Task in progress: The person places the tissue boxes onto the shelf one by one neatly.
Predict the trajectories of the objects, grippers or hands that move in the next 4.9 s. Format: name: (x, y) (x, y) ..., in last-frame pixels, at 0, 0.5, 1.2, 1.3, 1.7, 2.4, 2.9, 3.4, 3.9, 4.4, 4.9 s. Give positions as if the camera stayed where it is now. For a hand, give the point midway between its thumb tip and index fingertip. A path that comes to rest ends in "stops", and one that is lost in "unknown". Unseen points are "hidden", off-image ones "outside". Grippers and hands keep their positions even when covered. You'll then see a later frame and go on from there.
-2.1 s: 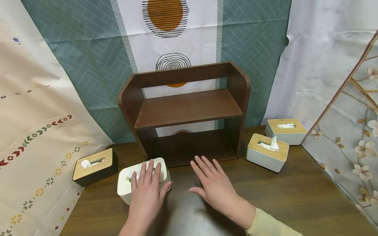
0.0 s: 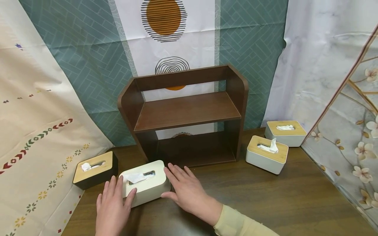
cream white tissue box: (145, 182) (145, 182) (144, 183) (144, 183) (144, 183) (145, 184) (150, 183) (162, 179) (174, 175) (184, 169) (194, 161)
left hand: (126, 185) (126, 187) (124, 190) (124, 190) (125, 190) (125, 192) (131, 192) (144, 189) (155, 183) (165, 176) (175, 169)
right hand: (161, 182) (159, 185) (158, 185) (159, 184) (159, 184) (160, 184) (166, 181) (179, 178) (190, 175) (200, 170) (208, 162)

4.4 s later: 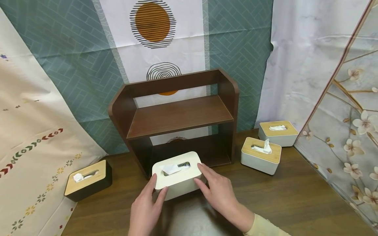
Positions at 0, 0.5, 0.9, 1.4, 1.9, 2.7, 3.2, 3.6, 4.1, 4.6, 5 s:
cream white tissue box: (177, 174) (186, 166) (192, 162) (198, 158) (202, 155) (204, 151) stops
left hand: (159, 182) (169, 174) (175, 168) (182, 163) (187, 159) (189, 154) stops
right hand: (195, 174) (203, 166) (207, 161) (213, 157) (216, 152) stops

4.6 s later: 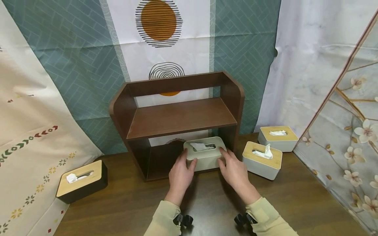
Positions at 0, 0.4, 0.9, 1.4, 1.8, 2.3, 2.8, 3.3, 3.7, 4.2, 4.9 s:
left hand: (190, 155) (190, 156) (183, 164) (173, 173) (160, 180) (140, 185) (127, 185) (111, 185) (98, 182) (91, 178) (87, 180)
right hand: (217, 155) (218, 154) (210, 156) (194, 168) (178, 178) (163, 190) (152, 197) (144, 202) (139, 205) (136, 208) (131, 213)

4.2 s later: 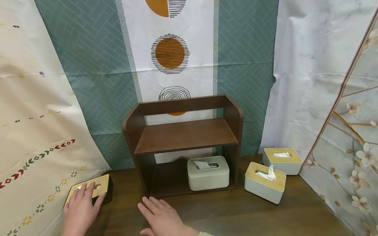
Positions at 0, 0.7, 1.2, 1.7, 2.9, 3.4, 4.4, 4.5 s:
black tissue box with wooden lid: (89, 194) (89, 194) (89, 194) (91, 195) (101, 207) (104, 208) stops
left hand: (98, 188) (94, 191) (97, 198) (99, 203) (106, 218) (104, 215) (83, 215) (83, 215)
right hand: (137, 220) (133, 226) (133, 229) (133, 226) (134, 219) (128, 220) (116, 220) (117, 220)

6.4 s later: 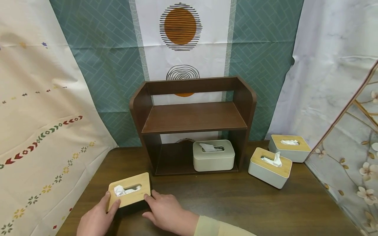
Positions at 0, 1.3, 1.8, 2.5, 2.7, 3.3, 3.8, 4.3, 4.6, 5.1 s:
black tissue box with wooden lid: (130, 194) (150, 194) (154, 193) (156, 194) (158, 194) (166, 188) (173, 179) (176, 171) (177, 169) (174, 167)
left hand: (112, 196) (132, 196) (135, 196) (138, 202) (140, 202) (149, 195) (157, 184) (161, 177) (162, 173) (161, 173)
right hand: (142, 206) (162, 209) (168, 208) (168, 206) (170, 206) (179, 200) (186, 191) (188, 178) (187, 175) (185, 174)

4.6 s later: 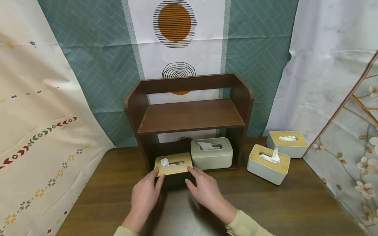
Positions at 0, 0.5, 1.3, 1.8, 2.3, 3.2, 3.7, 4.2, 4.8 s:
black tissue box with wooden lid: (174, 169) (172, 167) (172, 165) (172, 161) (172, 157) stops
left hand: (159, 173) (158, 173) (161, 180) (162, 177) (161, 172) (162, 171) (170, 169) (187, 170) (209, 172)
right hand: (185, 174) (183, 173) (183, 180) (181, 178) (181, 173) (181, 174) (187, 179) (204, 182) (232, 182)

